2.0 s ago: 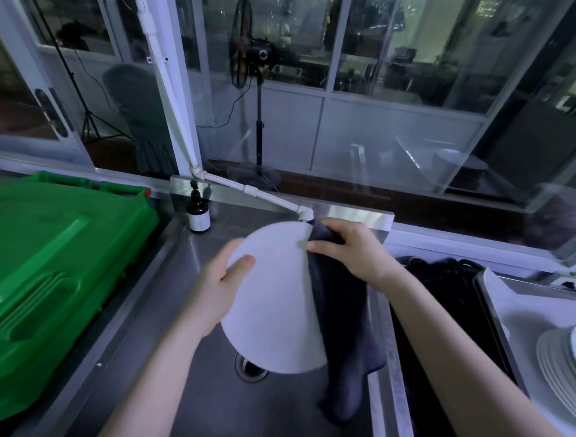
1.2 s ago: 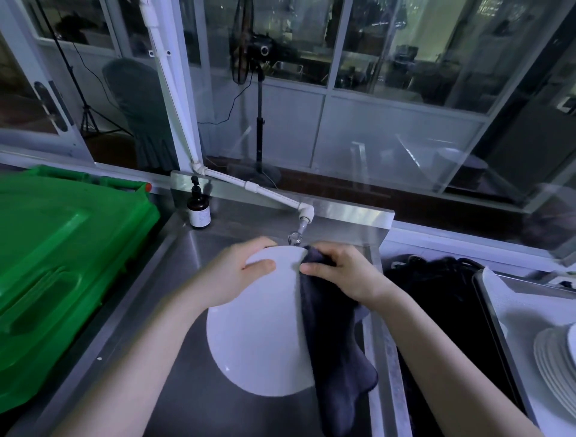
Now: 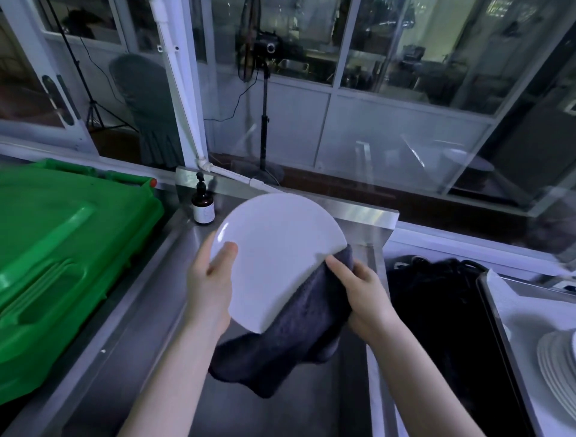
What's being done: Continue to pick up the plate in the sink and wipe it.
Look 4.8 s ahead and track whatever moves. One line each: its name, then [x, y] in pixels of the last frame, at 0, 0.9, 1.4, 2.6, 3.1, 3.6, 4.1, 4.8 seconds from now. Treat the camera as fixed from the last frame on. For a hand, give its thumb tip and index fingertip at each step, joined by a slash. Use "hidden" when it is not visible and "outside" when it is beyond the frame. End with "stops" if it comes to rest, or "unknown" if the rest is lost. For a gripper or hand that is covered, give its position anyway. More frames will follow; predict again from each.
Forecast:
round white plate: [280, 263] [283, 267] [287, 280] [278, 301] [282, 282] [273, 302] [260, 294] [283, 277]
dark gray and yellow cloth: [295, 329] [298, 324] [319, 309] [313, 327] [297, 328] [315, 327] [287, 329] [286, 316]
left hand: [231, 242]/[233, 223] [245, 251]/[247, 237] [253, 242]/[251, 232] [269, 251]/[272, 240] [229, 257]/[232, 276] [273, 254]/[265, 251] [254, 269]/[240, 253] [255, 284]/[244, 254]
right hand: [325, 260]/[318, 263] [329, 254]/[324, 265] [322, 244]/[335, 261] [312, 262]/[321, 275] [325, 266]/[319, 276] [293, 268]/[309, 273] [286, 318]/[280, 292] [293, 286]/[303, 259]

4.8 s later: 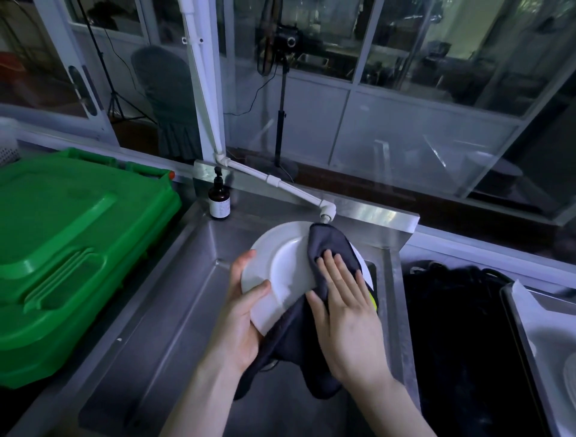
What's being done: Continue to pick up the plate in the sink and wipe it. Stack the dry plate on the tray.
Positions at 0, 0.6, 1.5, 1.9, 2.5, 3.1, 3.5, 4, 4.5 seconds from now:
round white plate: [301, 279] [299, 273] [298, 283] [296, 279] [308, 277] [287, 287] [283, 298] [286, 302] [373, 297]
dark gray and yellow cloth: [304, 320] [302, 312] [319, 315] [311, 330] [310, 311] [303, 327] [304, 326] [305, 390] [305, 390]
left hand: [274, 285]/[263, 253] [272, 283]/[262, 248] [276, 284]/[274, 243] [270, 281]/[265, 245] [256, 254]/[260, 251] [243, 262]/[248, 257] [242, 277]/[243, 273] [248, 276]/[245, 277] [315, 280]/[316, 268]
right hand: [312, 289]/[322, 261] [309, 265]/[318, 236] [309, 253]/[306, 219] [327, 243]/[330, 216] [264, 315]/[264, 276] [297, 290]/[295, 258] [316, 343]/[314, 311] [337, 325]/[323, 297] [412, 322]/[409, 322]

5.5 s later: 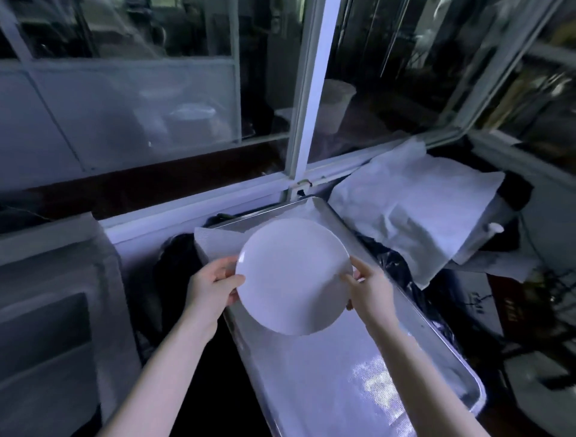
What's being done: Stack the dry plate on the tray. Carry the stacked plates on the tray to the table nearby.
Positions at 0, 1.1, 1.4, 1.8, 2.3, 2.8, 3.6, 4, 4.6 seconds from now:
round white plate: [293, 276] [307, 271] [307, 270] [307, 271] [305, 269] [336, 297] hidden hidden hidden
stack of white plates: hidden hidden [309, 271] [309, 272] [307, 270] [340, 300] hidden hidden hidden
left hand: [240, 284]/[243, 260] [274, 270]/[262, 249] [282, 268]/[266, 244] [281, 268]/[265, 246] [278, 266]/[263, 240] [302, 285]/[285, 253] unknown
right hand: [347, 280]/[339, 278] [335, 266]/[345, 252] [330, 261]/[334, 253] [330, 261]/[337, 253] [328, 261]/[339, 250] [369, 293]/[385, 275] unknown

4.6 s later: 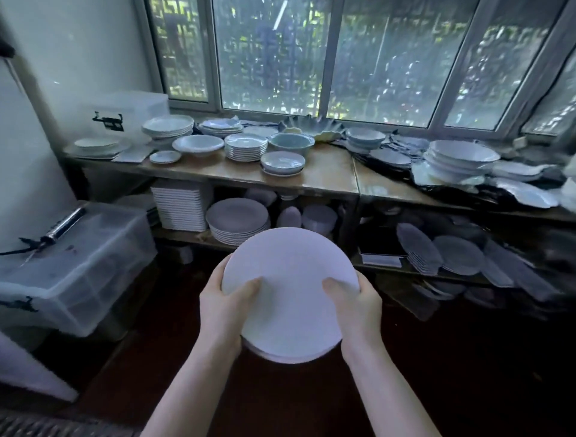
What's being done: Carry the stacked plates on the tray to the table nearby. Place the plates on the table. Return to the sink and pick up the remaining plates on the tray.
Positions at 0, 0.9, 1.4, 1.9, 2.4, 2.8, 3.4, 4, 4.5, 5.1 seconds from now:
round white plate: [290, 293] [351, 159] [340, 160] stops
stack of white plates: [290, 300] [350, 162] [339, 162] [338, 167] stops
left hand: [258, 279]/[241, 251] [337, 158]/[330, 149] [331, 156]/[323, 156] [330, 163]/[325, 158] [329, 165]/[322, 161] [375, 161]/[378, 159] outside unknown
right hand: [327, 283]/[332, 268] [364, 158]/[368, 156] [351, 163]/[355, 160] [349, 169]/[354, 167] [355, 165]/[360, 166] [395, 167]/[397, 169] outside unknown

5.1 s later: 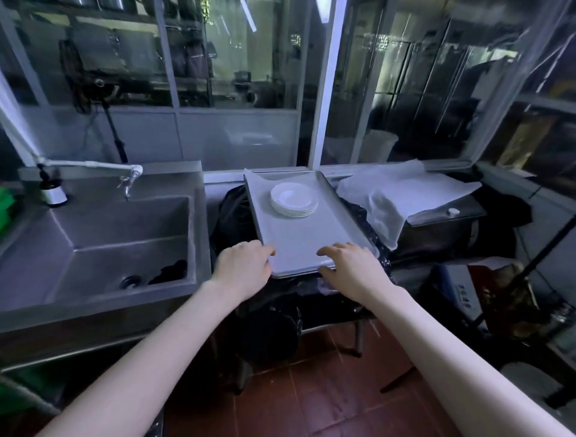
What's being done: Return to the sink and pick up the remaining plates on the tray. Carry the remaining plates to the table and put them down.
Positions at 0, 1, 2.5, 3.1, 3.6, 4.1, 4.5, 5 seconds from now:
stack of white plates: [293, 200] [293, 199] [322, 213] [511, 427] hidden hidden hidden hidden
left hand: [268, 258]/[273, 249] [282, 197]/[272, 186] [310, 207]/[310, 191] [495, 373]/[535, 354] unknown
right hand: [319, 265]/[316, 250] [308, 199]/[310, 187] [337, 204]/[353, 196] outside unknown

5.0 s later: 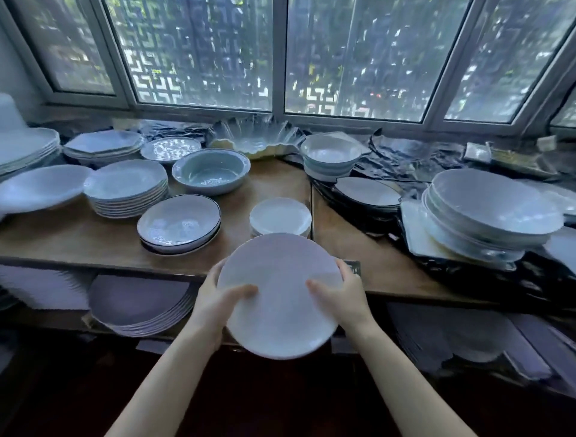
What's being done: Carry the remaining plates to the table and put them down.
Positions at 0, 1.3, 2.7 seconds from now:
stack of white plates: [280, 296] [278, 209] [280, 213]
left hand: [255, 290]/[240, 259] [267, 203]/[259, 203] [269, 205]/[263, 202]
right hand: [307, 283]/[320, 261] [293, 201]/[303, 196] [296, 209]/[306, 202]

